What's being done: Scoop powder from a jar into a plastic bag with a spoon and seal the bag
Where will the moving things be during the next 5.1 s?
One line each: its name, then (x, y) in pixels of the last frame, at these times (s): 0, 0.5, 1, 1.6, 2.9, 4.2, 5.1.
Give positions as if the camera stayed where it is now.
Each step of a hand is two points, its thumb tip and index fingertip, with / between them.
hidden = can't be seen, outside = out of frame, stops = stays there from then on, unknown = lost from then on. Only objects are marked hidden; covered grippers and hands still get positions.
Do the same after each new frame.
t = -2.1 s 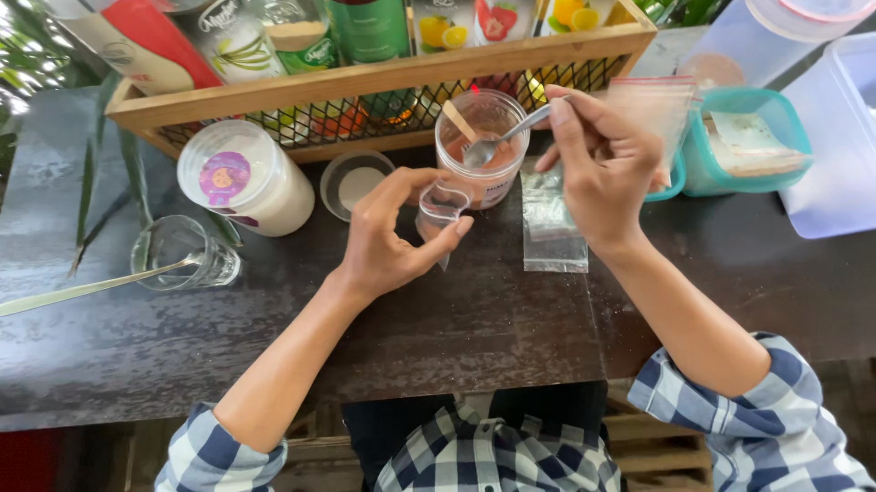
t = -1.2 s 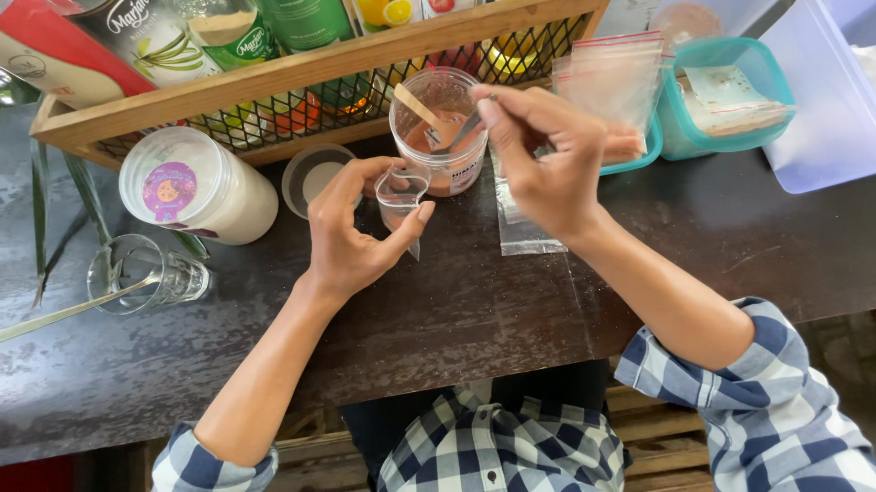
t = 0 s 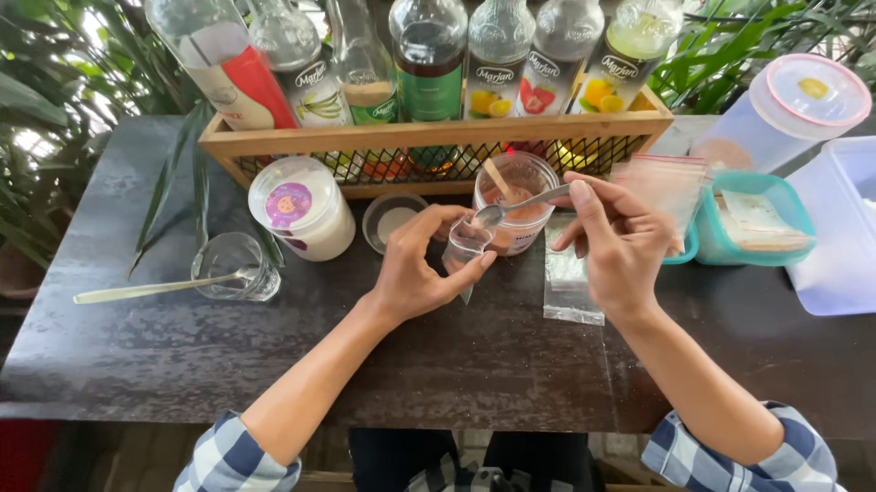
small metal spoon: (521, 205) (508, 225) (498, 244) (512, 226) (527, 208) (546, 188) (512, 219)
right hand: (577, 188)/(570, 177) (547, 222)/(549, 212) (527, 250)/(521, 251) (546, 221)/(545, 220) (539, 203)/(537, 195) (595, 170)/(589, 165) (560, 206)/(559, 195)

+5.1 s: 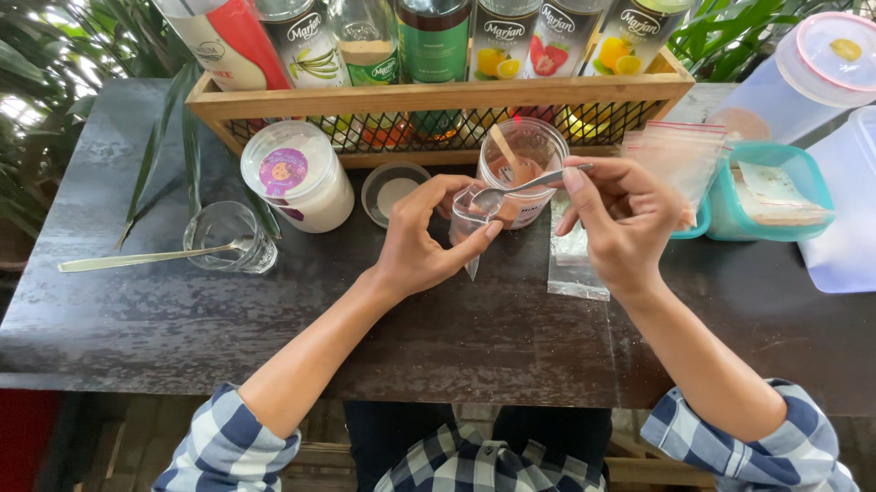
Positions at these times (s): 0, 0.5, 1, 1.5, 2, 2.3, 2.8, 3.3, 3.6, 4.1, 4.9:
small metal spoon: (519, 189) (500, 220) (524, 200) (568, 154) (554, 172) (543, 178) (539, 176) (572, 157) (556, 162) (540, 174) (514, 207)
left hand: (498, 223)/(482, 183) (496, 225)/(482, 186) (500, 227)/(484, 187) (502, 235)/(490, 199) (503, 234)/(491, 200) (504, 234)/(492, 200) (506, 235)/(494, 201) (504, 235)/(491, 199) (504, 233)/(489, 199) (503, 232)/(486, 195) (503, 231)/(487, 188)
right hand: (570, 175)/(569, 163) (531, 223)/(531, 226) (559, 196)/(560, 197) (623, 152)/(617, 147) (570, 162)/(567, 148) (552, 174)/(547, 162) (553, 173)/(546, 165) (623, 127)/(610, 132) (616, 135)/(603, 129) (597, 149)/(588, 143) (548, 200)/(551, 196)

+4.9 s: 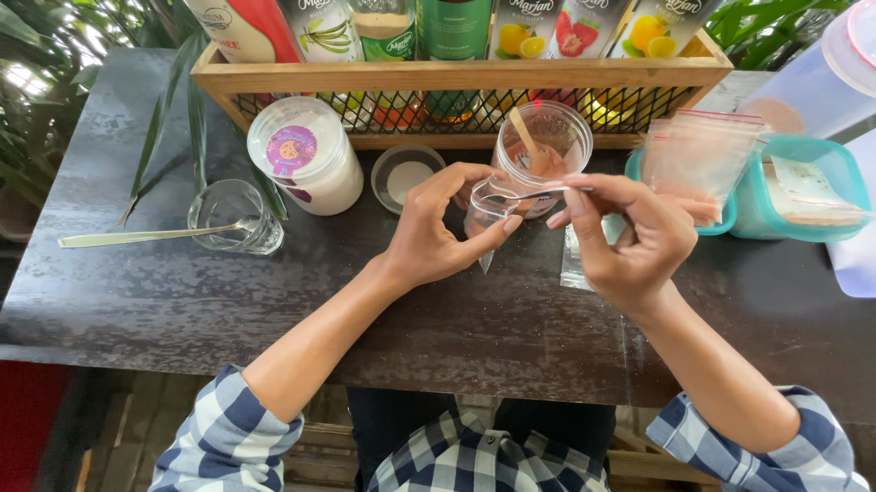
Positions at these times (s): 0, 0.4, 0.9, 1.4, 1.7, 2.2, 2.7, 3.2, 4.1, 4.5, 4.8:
small metal spoon: (531, 195) (520, 212) (585, 143) (580, 146) (575, 152) (564, 158) (565, 161) (566, 167) (584, 142) (564, 161) (554, 176)
small clear zip bag: (489, 219) (488, 219) (493, 218) (519, 227) (522, 236) (496, 203) (495, 199) (492, 197) (497, 204) (502, 212) (497, 214)
left hand: (518, 219)/(503, 173) (514, 219)/(501, 175) (519, 224)/(505, 177) (526, 242)/(533, 193) (533, 258)/(534, 203) (512, 212)/(505, 167) (506, 207)/(504, 164) (504, 200)/(499, 159) (510, 217)/(498, 175) stops
right hand: (567, 189)/(571, 185) (546, 217)/(547, 218) (665, 126)/(658, 120) (626, 128)/(629, 117) (597, 139)/(598, 131) (584, 142)/(577, 137) (592, 141)/(584, 131) (583, 152)/(578, 146) (651, 121)/(638, 122) (631, 144)/(618, 139) (615, 162)/(606, 161)

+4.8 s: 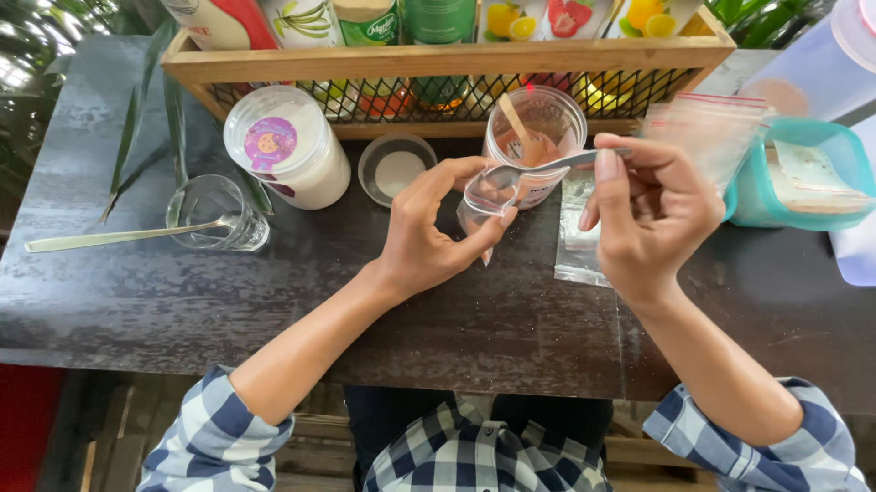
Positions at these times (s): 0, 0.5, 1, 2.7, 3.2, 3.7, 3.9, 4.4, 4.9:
small metal spoon: (545, 167) (516, 203) (544, 177) (566, 140) (561, 137) (570, 134) (558, 137) (541, 145) (555, 149)
small clear zip bag: (486, 208) (484, 208) (492, 215) hidden hidden hidden (444, 238) (463, 157) (474, 192)
right hand: (609, 152)/(599, 150) (571, 212)/(560, 205) (605, 169)/(603, 158) (617, 133)/(608, 120) (617, 126)/(605, 117) (622, 117)/(611, 105) (593, 123)/(581, 113) (557, 131)/(548, 128) (583, 128)/(575, 128)

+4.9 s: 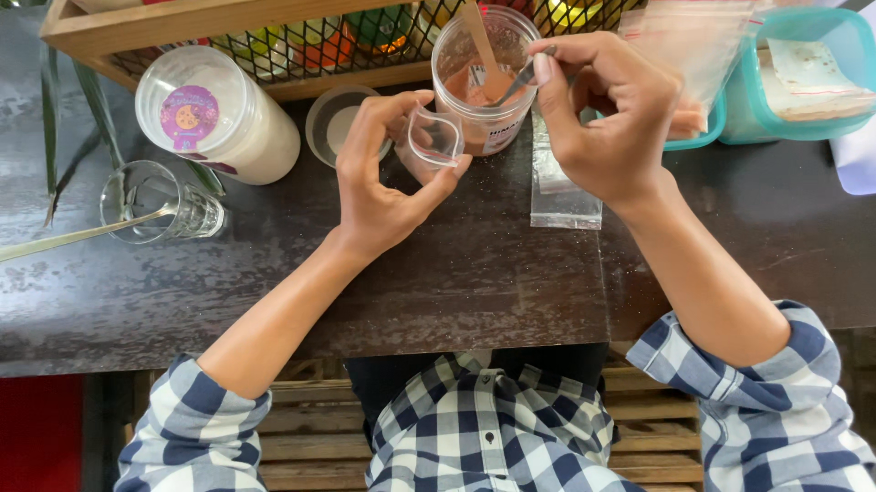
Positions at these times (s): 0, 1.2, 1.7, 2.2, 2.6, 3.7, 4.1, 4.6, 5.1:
small metal spoon: (515, 86) (542, 45) (510, 78) (492, 105) (470, 165) (494, 131) (574, 54) (543, 53) (515, 87)
small clear zip bag: (430, 148) (445, 154) (436, 151) (442, 162) (449, 180) (447, 176) (424, 184) (405, 146) (436, 149)
left hand: (461, 155)/(426, 101) (470, 164)/(448, 115) (473, 166)/(435, 103) (472, 168)/(436, 105) (486, 186)/(451, 120) (481, 184)/(464, 121) (420, 169)/(462, 118) (401, 126)/(433, 80) (470, 164)/(433, 111)
right hand: (543, 58)/(535, 58) (612, 6)/(598, 21) (585, 35)/(568, 40) (546, 86)/(551, 75) (496, 167)/(486, 158) (550, 140)/(544, 130) (669, 27)/(653, 25) (630, 36)/(610, 35) (545, 83)/(540, 68)

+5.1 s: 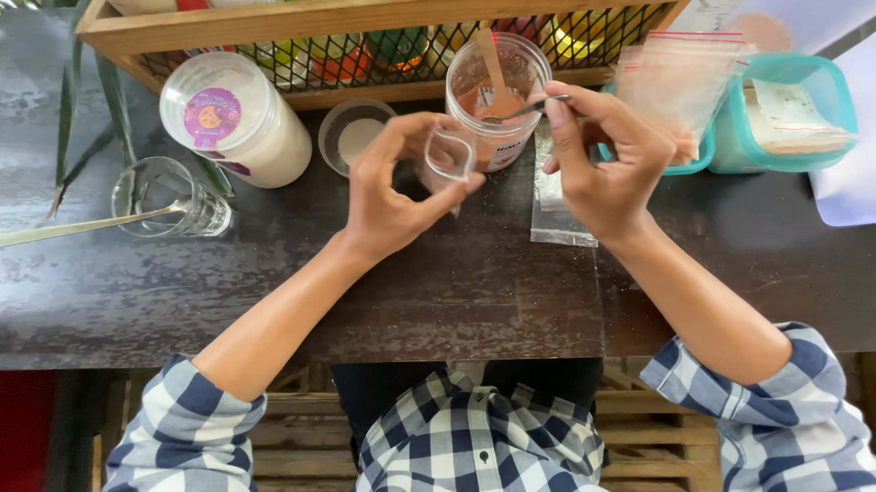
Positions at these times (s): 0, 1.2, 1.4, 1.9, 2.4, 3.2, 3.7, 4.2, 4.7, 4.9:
small metal spoon: (524, 109) (543, 83) (543, 78) (550, 73) (515, 119) (491, 160) (468, 188) (547, 96) (515, 108) (515, 108)
small clear zip bag: (446, 163) (446, 159) (450, 161) (453, 166) (444, 164) (435, 158) (438, 159) (440, 156) (420, 141) (421, 125)
left hand: (478, 178)/(446, 126) (478, 167)/(444, 119) (483, 174)/(449, 122) (486, 182)/(451, 127) (483, 180)/(449, 119) (470, 169)/(433, 111) (468, 177)/(439, 114) (461, 161)/(441, 109) (417, 141)/(414, 75) (396, 126)/(394, 67)
right hand: (553, 107)/(548, 93) (605, 45)/(593, 54) (608, 46)/(597, 46) (608, 51)/(601, 52) (584, 96)/(578, 89) (540, 170)/(541, 165) (503, 214)/(491, 216) (627, 99)/(619, 104) (574, 101)/(584, 61) (617, 125)/(612, 111)

